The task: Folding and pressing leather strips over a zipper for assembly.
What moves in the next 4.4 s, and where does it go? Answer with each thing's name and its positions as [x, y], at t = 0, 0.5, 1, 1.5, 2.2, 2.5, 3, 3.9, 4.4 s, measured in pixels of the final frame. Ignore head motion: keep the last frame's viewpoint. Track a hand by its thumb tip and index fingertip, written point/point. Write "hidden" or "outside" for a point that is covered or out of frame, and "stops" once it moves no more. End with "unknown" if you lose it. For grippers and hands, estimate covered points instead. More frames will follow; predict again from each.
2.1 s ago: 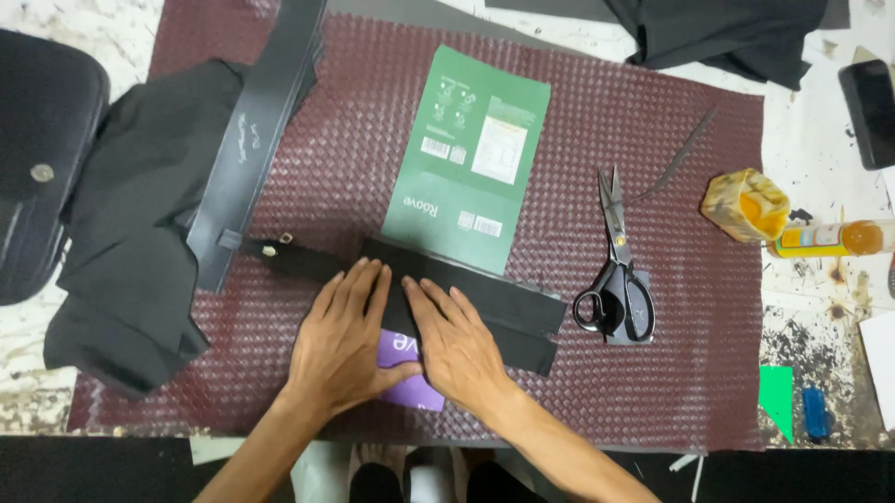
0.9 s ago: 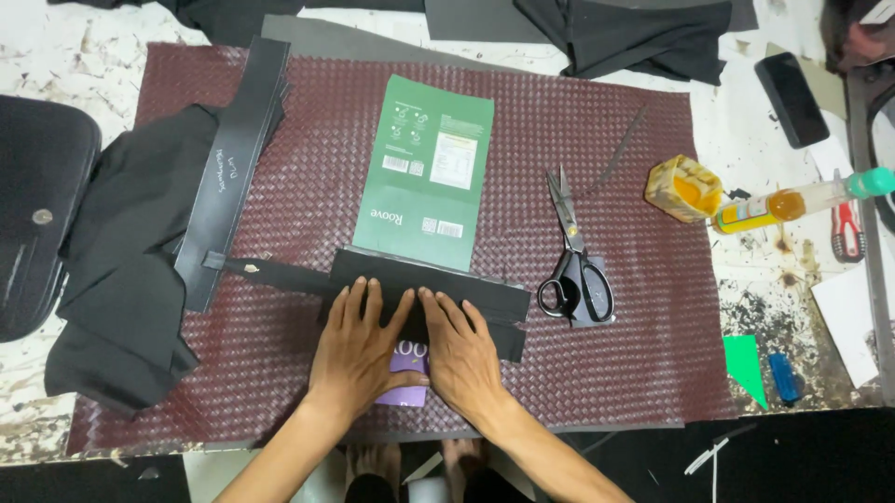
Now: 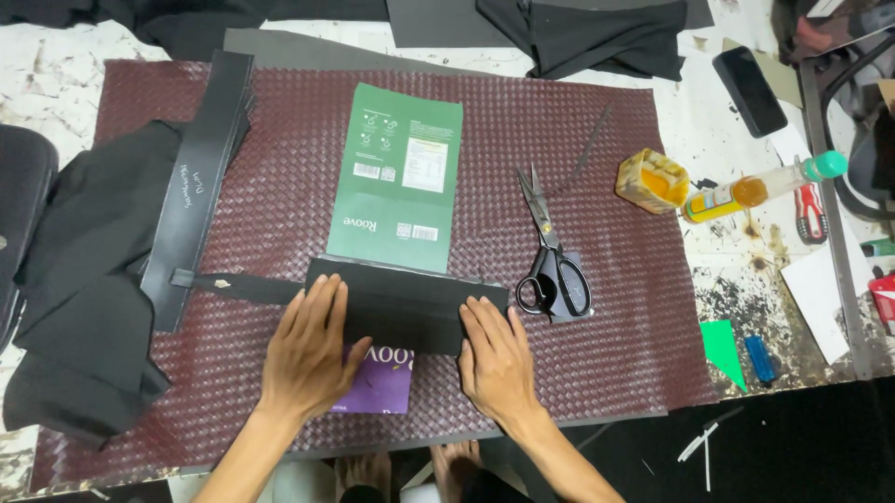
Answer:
black leather strip panel with zipper: [404, 307] [398, 301] [400, 296] [400, 296] [402, 302] [398, 314] [418, 317] [430, 356] [437, 378]
left hand: [367, 339]/[339, 285] [400, 324]/[410, 287] [440, 332]/[440, 282] [437, 326]/[431, 274] [316, 312]/[287, 271] [327, 327]/[296, 271] [363, 418]/[356, 381] [425, 387]/[424, 354] [425, 381]/[411, 335]
right hand: [466, 344]/[463, 308] [459, 332]/[458, 302] [445, 330]/[446, 282] [439, 326]/[450, 273] [483, 347]/[497, 313] [483, 347]/[511, 305] [455, 359]/[428, 329] [439, 405]/[443, 377] [442, 408]/[443, 361]

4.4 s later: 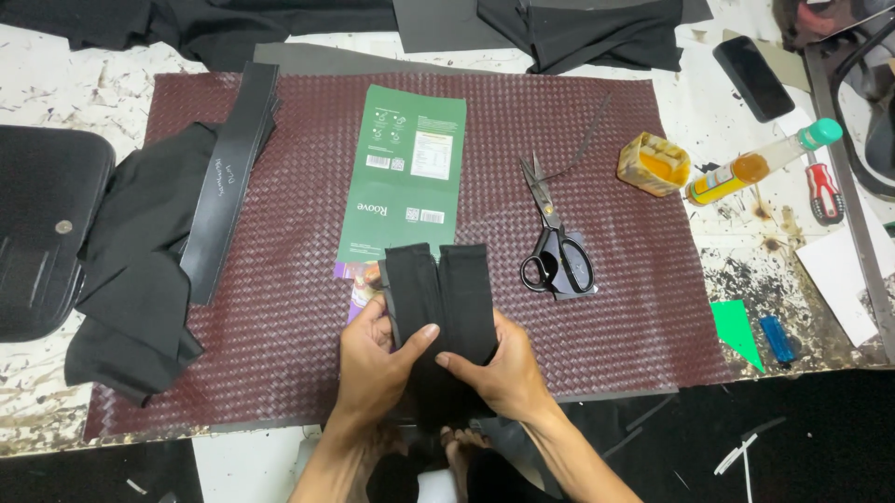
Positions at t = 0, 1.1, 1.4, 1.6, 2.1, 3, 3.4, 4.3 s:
black leather strip panel with zipper: [442, 335] [454, 359] [454, 365] [455, 360] [457, 348] [451, 311] [444, 226] [435, 181]
left hand: [430, 337]/[418, 297] [436, 332]/[410, 267] [432, 319]/[400, 254] [435, 317]/[407, 256] [440, 340]/[412, 269] [439, 314]/[411, 259] [454, 229]/[425, 183] [456, 226]/[435, 201]
right hand: [447, 364]/[448, 320] [451, 360]/[459, 315] [451, 358]/[456, 318] [451, 348]/[459, 311] [455, 353]/[462, 300] [443, 340]/[456, 292] [434, 263]/[453, 218] [440, 253]/[456, 195]

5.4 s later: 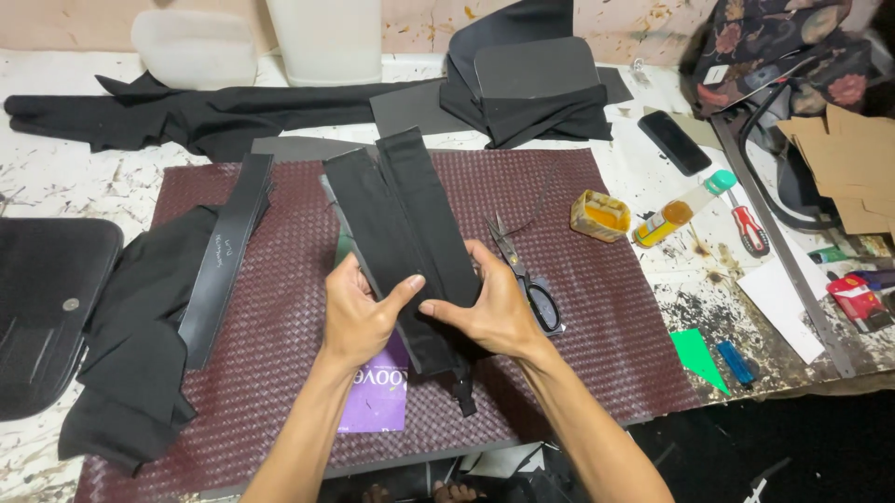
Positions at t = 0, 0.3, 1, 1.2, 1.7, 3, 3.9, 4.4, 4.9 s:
black leather strip panel with zipper: [407, 256] [412, 263] [441, 278] [447, 278] [451, 275] [438, 301] [450, 318] [402, 273] [404, 305]
left hand: [422, 280]/[402, 259] [426, 281]/[402, 252] [434, 277]/[419, 255] [439, 283]/[421, 252] [420, 287]/[425, 282] [427, 266]/[408, 253] [445, 284]/[437, 271] [353, 249]/[354, 229] [382, 386]/[368, 357]
right hand: [421, 308]/[437, 258] [422, 309]/[439, 265] [449, 289]/[454, 282] [456, 286]/[460, 284] [478, 273]/[471, 277] [462, 295]/[461, 281] [447, 301]/[466, 265] [459, 337]/[441, 274] [437, 249]/[434, 205]

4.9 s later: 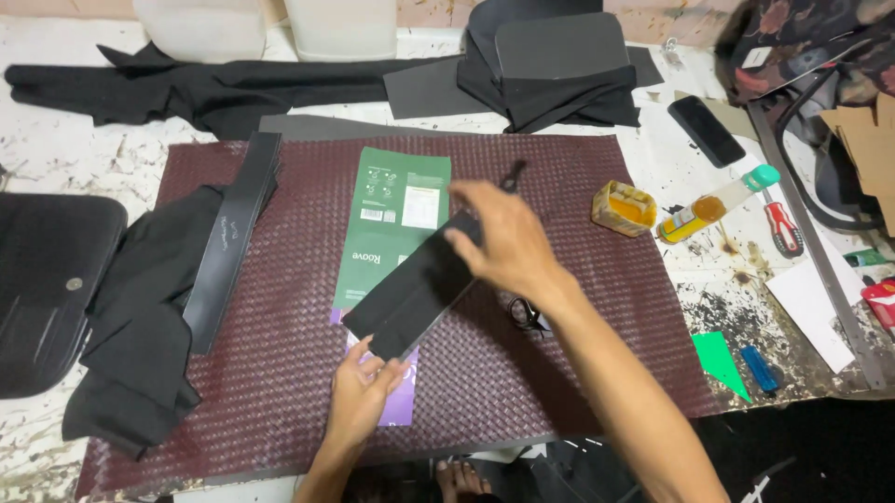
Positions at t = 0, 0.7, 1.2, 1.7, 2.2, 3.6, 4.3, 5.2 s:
black leather strip panel with zipper: [418, 289] [427, 301] [428, 299] [428, 301] [430, 300] [449, 331] [440, 339] [421, 322]
left hand: [392, 369]/[378, 339] [406, 376]/[404, 349] [418, 377]/[417, 350] [420, 398]/[431, 367] [391, 356]/[378, 323] [429, 354]/[427, 347] [442, 346]/[430, 322] [431, 346]/[402, 308]
right hand: [455, 233]/[454, 185] [446, 348]/[437, 321] [446, 350]/[447, 337] [448, 349]/[452, 324] [450, 352]/[451, 328] [448, 374]/[465, 329] [450, 385]/[453, 358] [468, 371]/[460, 355]

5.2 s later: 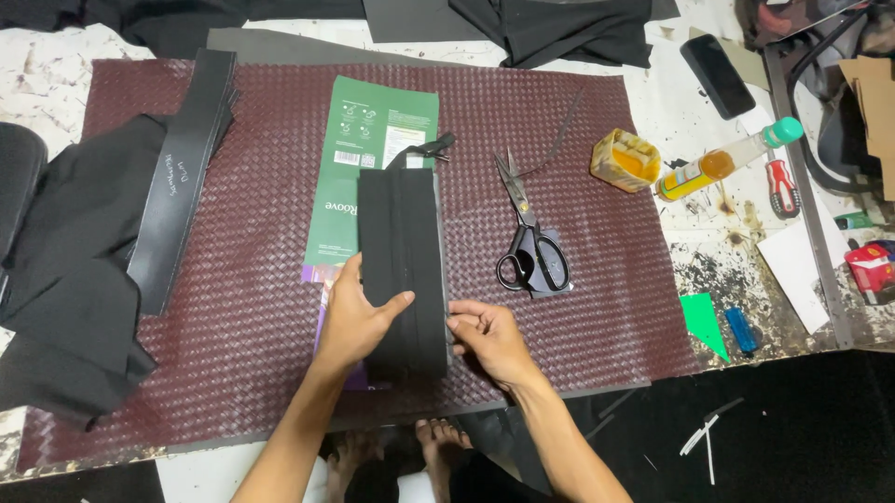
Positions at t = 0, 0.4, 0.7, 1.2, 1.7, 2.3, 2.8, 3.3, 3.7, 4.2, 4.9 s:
left hand: [414, 299]/[382, 257] [438, 347]/[416, 325] [429, 340]/[416, 323] [424, 345]/[417, 323] [416, 341]/[408, 319] [413, 337]/[402, 323] [438, 316]/[401, 306] [423, 314]/[399, 298] [407, 311]/[399, 287] [410, 321]/[405, 315] [407, 325]/[405, 315]
right hand: [450, 324]/[441, 307] [447, 333]/[439, 300] [446, 332]/[443, 297] [448, 338]/[441, 297] [438, 346]/[439, 334] [441, 353]/[425, 329] [437, 356]/[427, 331] [442, 353]/[430, 333] [446, 356]/[422, 327] [442, 345]/[419, 323] [443, 342]/[422, 327]

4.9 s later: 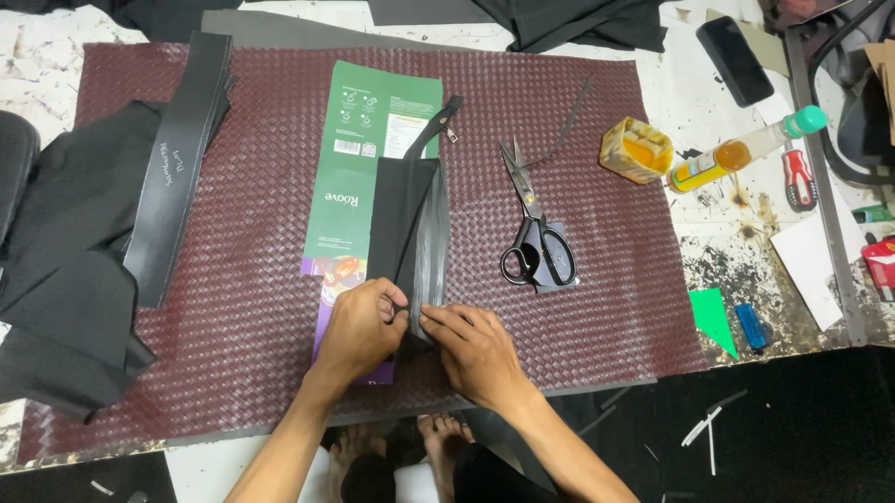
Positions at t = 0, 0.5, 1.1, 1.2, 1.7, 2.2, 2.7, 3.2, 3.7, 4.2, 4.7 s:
left hand: [404, 319]/[401, 309] [405, 299]/[394, 287] [400, 299]/[393, 279] [399, 298]/[394, 282] [401, 295]/[392, 280] [395, 317]/[389, 300] [395, 318]/[390, 291] [398, 316]/[393, 291] [395, 289]/[388, 270] [397, 284]/[393, 271] [393, 287]/[388, 277]
right hand: [440, 338]/[418, 322] [431, 320]/[416, 313] [435, 316]/[411, 297] [436, 315]/[411, 287] [433, 325]/[409, 295] [437, 337]/[409, 311] [457, 350]/[417, 339] [456, 316]/[416, 287] [440, 305]/[413, 284] [438, 293]/[421, 266] [439, 303]/[414, 284]

